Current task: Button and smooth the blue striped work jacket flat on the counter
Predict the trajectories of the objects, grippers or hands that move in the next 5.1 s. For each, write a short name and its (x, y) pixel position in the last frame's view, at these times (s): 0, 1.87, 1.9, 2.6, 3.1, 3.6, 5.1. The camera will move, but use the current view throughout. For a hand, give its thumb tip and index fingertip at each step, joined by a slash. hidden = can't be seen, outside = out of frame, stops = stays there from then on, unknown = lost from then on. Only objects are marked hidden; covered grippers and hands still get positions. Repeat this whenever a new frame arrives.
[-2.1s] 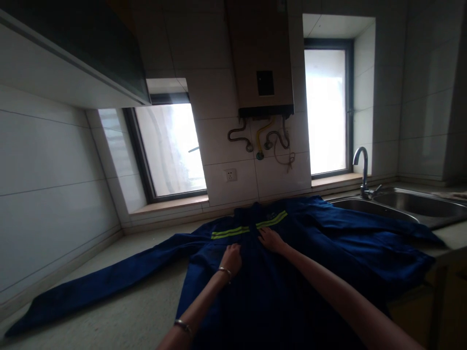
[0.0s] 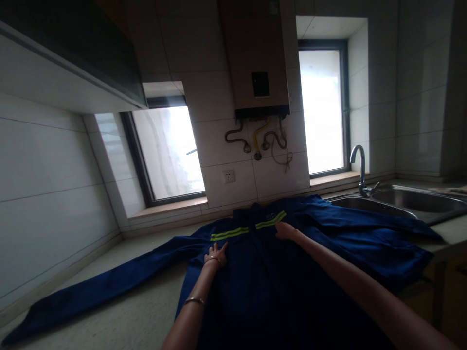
blue work jacket with yellow stripes: (255, 279) (268, 303) (269, 305) (271, 303) (271, 301) (269, 296) (261, 283)
left hand: (221, 257)/(226, 242) outside outside outside outside/(297, 336) (289, 348)/outside unknown

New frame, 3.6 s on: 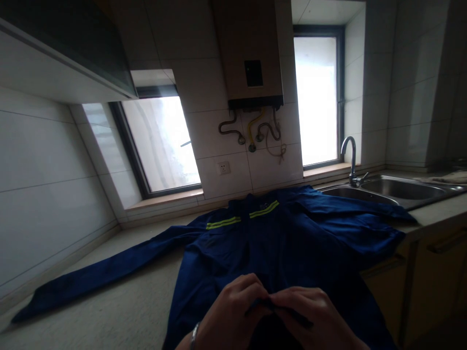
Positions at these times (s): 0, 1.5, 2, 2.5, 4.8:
right hand: (279, 310)/(268, 306) (229, 239)/(232, 231) (229, 233)/(232, 228) (231, 231)/(233, 228) unknown

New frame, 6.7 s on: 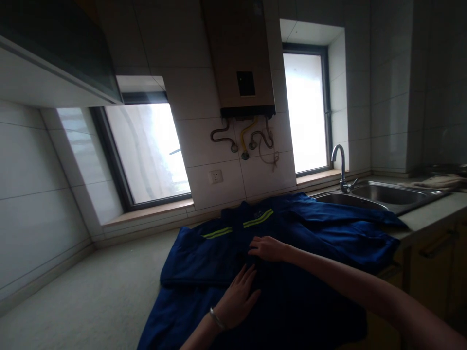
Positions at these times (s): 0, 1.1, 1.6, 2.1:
left hand: (259, 292)/(258, 271) (260, 295)/(260, 273) (246, 284)/(252, 263) (246, 285)/(254, 266)
right hand: (257, 254)/(252, 255) (258, 264)/(252, 267) (257, 266)/(257, 266) (258, 267)/(256, 267)

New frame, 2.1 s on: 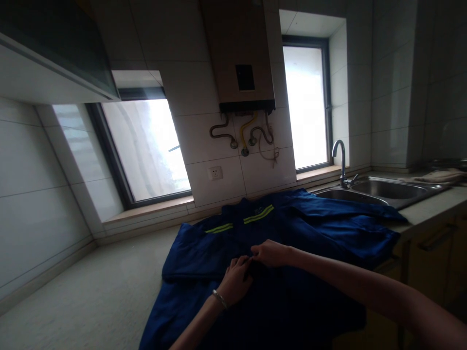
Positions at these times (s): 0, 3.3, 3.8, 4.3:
left hand: (248, 278)/(255, 260) (212, 257)/(208, 248) (212, 256)/(208, 247) unknown

